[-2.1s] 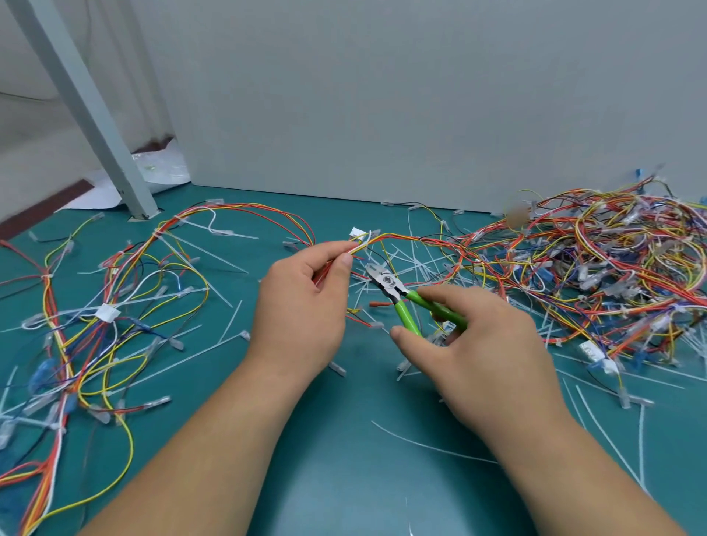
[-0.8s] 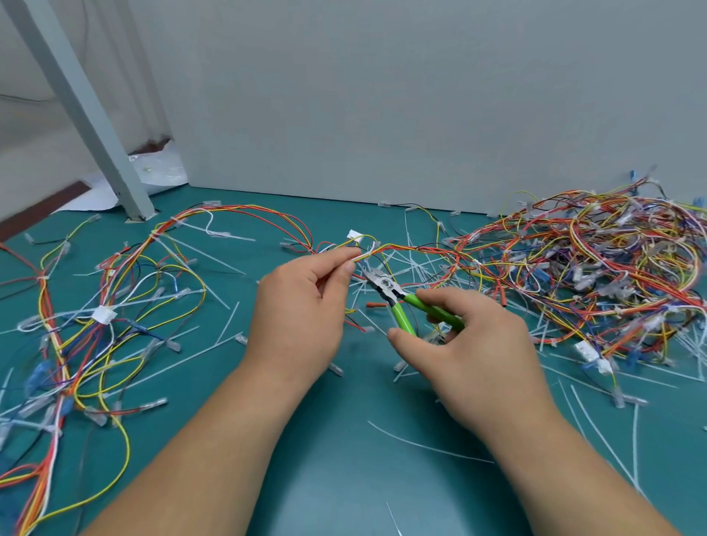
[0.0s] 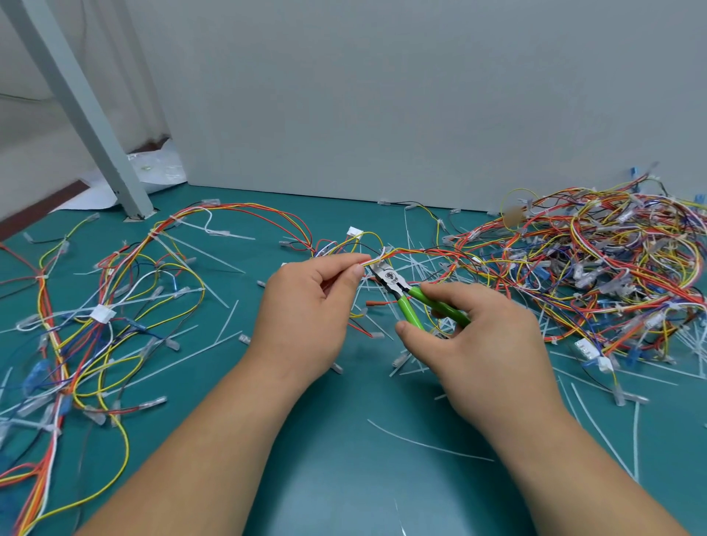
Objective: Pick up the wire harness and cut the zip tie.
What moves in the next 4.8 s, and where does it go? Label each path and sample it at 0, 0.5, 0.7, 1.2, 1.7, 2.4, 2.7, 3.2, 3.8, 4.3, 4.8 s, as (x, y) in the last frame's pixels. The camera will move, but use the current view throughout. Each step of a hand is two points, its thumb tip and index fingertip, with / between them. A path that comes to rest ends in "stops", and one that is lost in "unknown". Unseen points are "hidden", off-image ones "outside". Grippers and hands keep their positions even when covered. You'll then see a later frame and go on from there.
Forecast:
green-handled cutting pliers: (408, 296) (406, 300) (413, 292) (451, 264) (511, 245) (495, 249) (411, 287) (499, 255) (545, 255) (542, 266) (540, 273)
multicolored wire harness: (367, 261) (366, 260) (357, 254) (379, 268) (399, 280) (365, 265) (366, 272) (393, 252) (411, 259) (414, 266) (408, 269)
left hand: (354, 265)/(368, 256) (352, 263)/(366, 258) (340, 254)/(356, 258) (373, 270)/(392, 264) (363, 274)/(369, 251) (358, 274)/(351, 275) (364, 279)/(362, 273) (310, 271)/(321, 244) (353, 285)/(351, 292) (327, 235)/(331, 245) (320, 237)/(333, 236)
right hand: (397, 327)/(416, 288) (403, 329)/(412, 293) (406, 320)/(419, 302) (443, 291)/(396, 254) (520, 262)/(439, 227) (487, 269)/(433, 238) (413, 321)/(366, 274) (508, 263)/(424, 235) (562, 256)/(465, 226) (550, 260)/(480, 240) (560, 266)/(488, 247)

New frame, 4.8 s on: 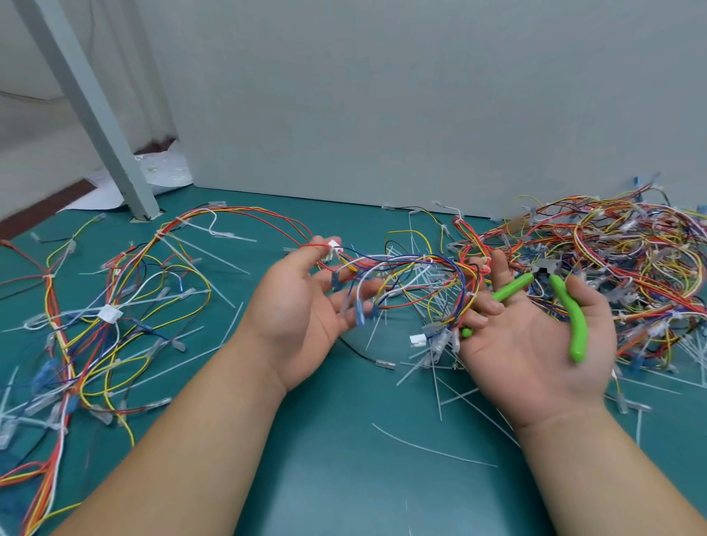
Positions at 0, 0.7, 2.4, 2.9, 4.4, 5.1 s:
green-handled cutting pliers: (545, 281) (537, 270) hidden hidden (250, 166) (343, 74)
multicolored wire harness with long zip ties: (162, 234) (162, 234) (162, 234) (162, 234) (222, 224) (268, 187)
left hand: (327, 241)/(340, 241) (358, 261)/(333, 220) unknown
right hand: (565, 274)/(493, 254) (547, 265)/(470, 244) unknown

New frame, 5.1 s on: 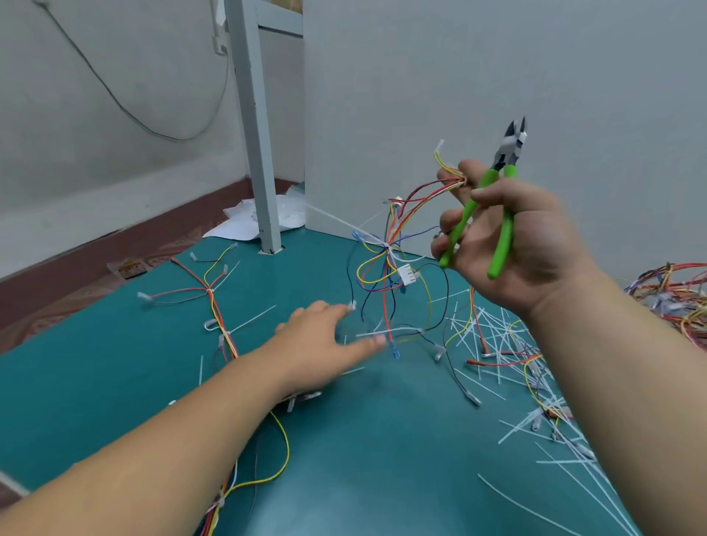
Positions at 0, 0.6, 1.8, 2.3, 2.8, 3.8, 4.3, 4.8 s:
green-handled cutting pliers: (499, 182) (501, 240) (631, 259) (655, 262) hidden hidden hidden hidden
multicolored wire harness with long zip ties: (393, 245) (397, 261) (474, 261) (499, 271) hidden hidden hidden hidden
blue wire with white connector: (351, 282) (356, 265) (378, 299) (459, 377) hidden hidden (427, 391) (427, 391)
left hand: (388, 341)/(356, 307) (362, 249)/(363, 270) (383, 294)/(377, 274) (483, 344)/(470, 342) unknown
right hand: (465, 200)/(450, 167) (477, 255)/(464, 226) (597, 269)/(584, 229) (623, 269)/(605, 233) unknown

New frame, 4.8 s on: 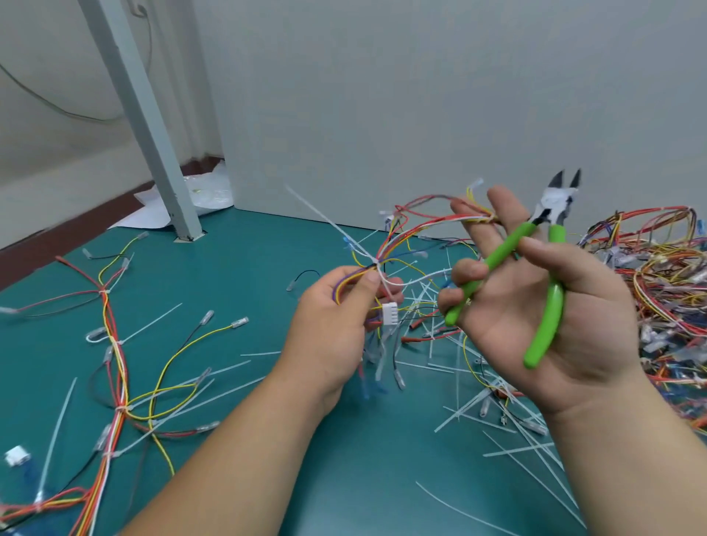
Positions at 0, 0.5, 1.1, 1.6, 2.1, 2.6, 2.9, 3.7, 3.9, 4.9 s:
green-handled cutting pliers: hidden (497, 250) (419, 275) (419, 277) (405, 289) (406, 291) (405, 292) (407, 293) (408, 293) (510, 232)
multicolored wire harness with long zip ties: hidden (373, 259) (369, 267) (361, 261) (358, 265) (362, 268) (362, 269) (363, 270) (363, 270) (374, 278)

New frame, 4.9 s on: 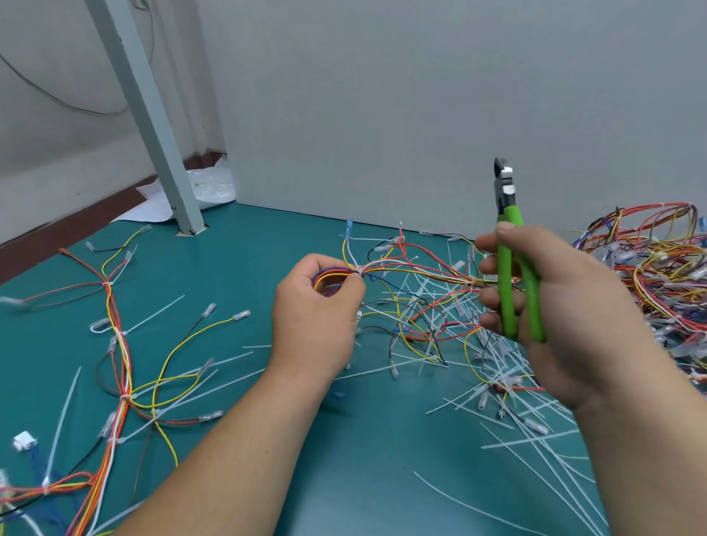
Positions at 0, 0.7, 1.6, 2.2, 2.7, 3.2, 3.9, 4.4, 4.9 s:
green-handled cutting pliers: (510, 227) (488, 249) (441, 256) (464, 251) (452, 255) (454, 253) (451, 333) (462, 338) (456, 342)
multicolored wire harness with long zip ties: (376, 272) (387, 289) (389, 291) (400, 307) (407, 312) (400, 306) (404, 339) (408, 348) (409, 350)
left hand: (356, 277)/(353, 275) (366, 284)/(370, 255) (385, 266)/(392, 267) (392, 286)/(397, 284) (405, 291)/(409, 300) (402, 284)/(408, 281) (394, 287)/(393, 295) (402, 299)/(404, 304) (408, 302)/(412, 304)
right hand: (496, 226)/(473, 247) (488, 255)/(426, 268) (447, 291)/(389, 268) (456, 264)/(415, 270) (446, 281)/(405, 276) (451, 275)/(402, 273) (436, 394)/(468, 345) (450, 381)/(473, 327) (448, 383)/(466, 327)

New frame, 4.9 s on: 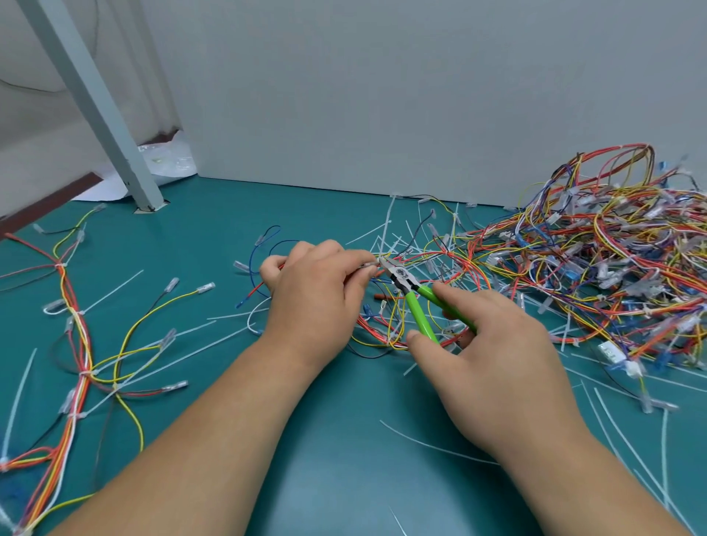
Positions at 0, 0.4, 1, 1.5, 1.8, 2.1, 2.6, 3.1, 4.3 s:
green-handled cutting pliers: (416, 294) (419, 293) (419, 297) (417, 293) (418, 295) (418, 293) (418, 292) (416, 292) (465, 266)
multicolored wire harness with long zip ties: (373, 307) (376, 309) (376, 309) (374, 309) (374, 308) (374, 308) (375, 309) (373, 309) (362, 294)
left hand: (370, 260)/(375, 262) (376, 262)/(383, 265) (375, 263)/(377, 267) (372, 261)/(376, 266) (373, 263)/(378, 266) (373, 261)/(379, 265) (374, 260)/(377, 265) (375, 260)/(377, 265) (336, 233)/(342, 245)
right hand: (408, 334)/(427, 279) (413, 333)/(429, 281) (416, 336)/(428, 284) (415, 337)/(425, 282) (415, 337)/(425, 283) (415, 336)/(425, 283) (416, 335)/(421, 284) (418, 332)/(423, 283) (447, 287)/(453, 285)

